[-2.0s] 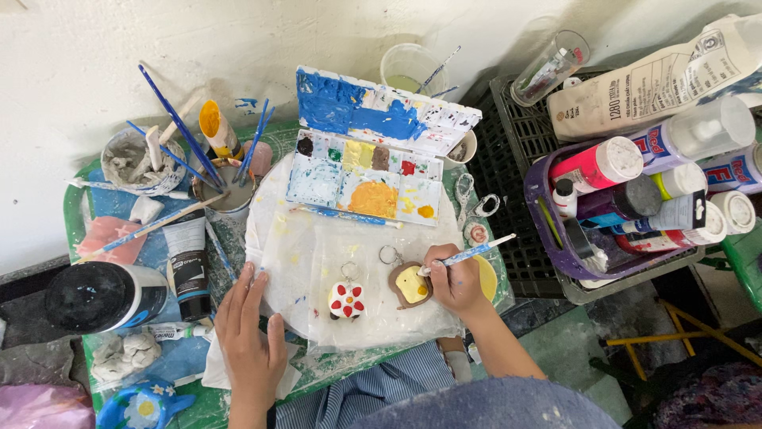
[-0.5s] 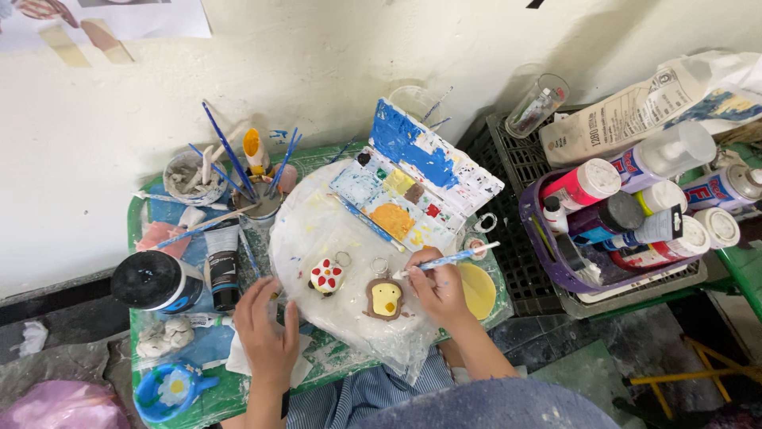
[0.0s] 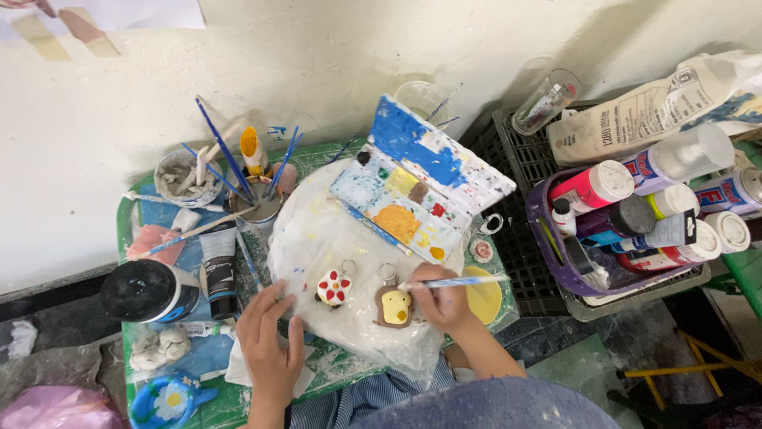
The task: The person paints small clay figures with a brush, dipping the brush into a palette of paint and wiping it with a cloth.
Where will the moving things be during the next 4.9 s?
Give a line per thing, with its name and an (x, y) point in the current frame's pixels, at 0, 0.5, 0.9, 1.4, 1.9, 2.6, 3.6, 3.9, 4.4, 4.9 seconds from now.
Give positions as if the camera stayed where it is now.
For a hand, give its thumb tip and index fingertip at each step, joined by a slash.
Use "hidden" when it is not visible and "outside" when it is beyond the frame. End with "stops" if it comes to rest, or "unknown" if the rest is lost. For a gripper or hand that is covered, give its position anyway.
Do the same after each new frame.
blue and white paintbrush: (454, 282) (489, 266) (479, 270) (469, 275) (466, 278) (466, 279) (484, 270) (485, 215) (346, 149) (359, 141)
right hand: (416, 282)/(415, 281) (452, 268)/(452, 271) (444, 271)/(441, 273) (433, 278)/(431, 280) (429, 280)/(429, 282) (429, 280)/(430, 282) (449, 276)/(444, 278) (441, 222)/(440, 219) (327, 164)/(334, 158) (334, 157)/(338, 153)

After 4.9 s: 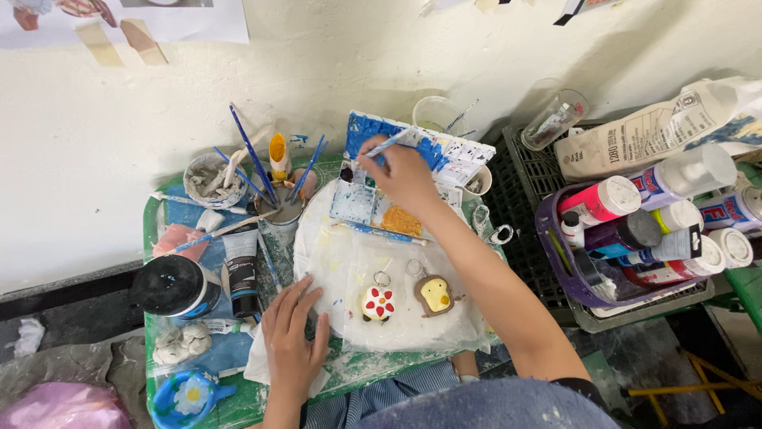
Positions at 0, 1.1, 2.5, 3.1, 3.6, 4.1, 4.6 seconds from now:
blue and white paintbrush: (385, 145) (405, 152) (482, 212) (491, 233) (495, 288) (494, 293) (492, 296)
right hand: (360, 160)/(363, 156) (374, 166)/(376, 164) (452, 220)/(451, 219) (457, 241)/(451, 245) (463, 287)/(455, 290) (459, 290)/(452, 293) (457, 291)/(450, 294)

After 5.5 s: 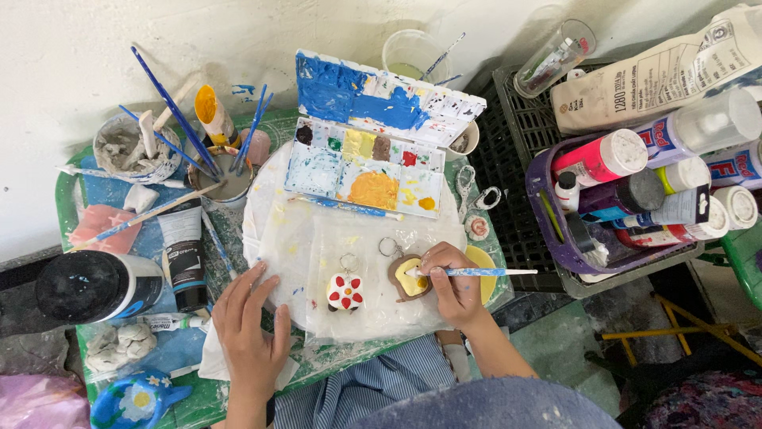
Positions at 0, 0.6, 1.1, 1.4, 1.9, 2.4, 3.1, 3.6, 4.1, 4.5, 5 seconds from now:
blue and white paintbrush: (472, 272) (472, 271) (472, 272) (473, 271) (473, 272) (473, 271) (474, 272) (501, 244) (491, 270) (468, 276) (463, 285)
left hand: (283, 308)/(273, 282) (283, 307)/(273, 281) (283, 307)/(273, 281) (284, 307)/(274, 281) (283, 306)/(273, 280) (283, 307)/(273, 281) (282, 306)/(273, 280) (280, 307)/(271, 279) (267, 309)/(251, 278) (273, 319)/(258, 277) (280, 312)/(261, 276)
right hand: (435, 267)/(427, 270) (434, 268)/(428, 271) (435, 267)/(428, 270) (436, 266)/(430, 270) (435, 268)/(428, 271) (436, 267)/(429, 270) (438, 267)/(429, 271) (485, 245)/(474, 254) (453, 266)/(451, 266) (428, 273)/(427, 272) (424, 280)/(420, 281)

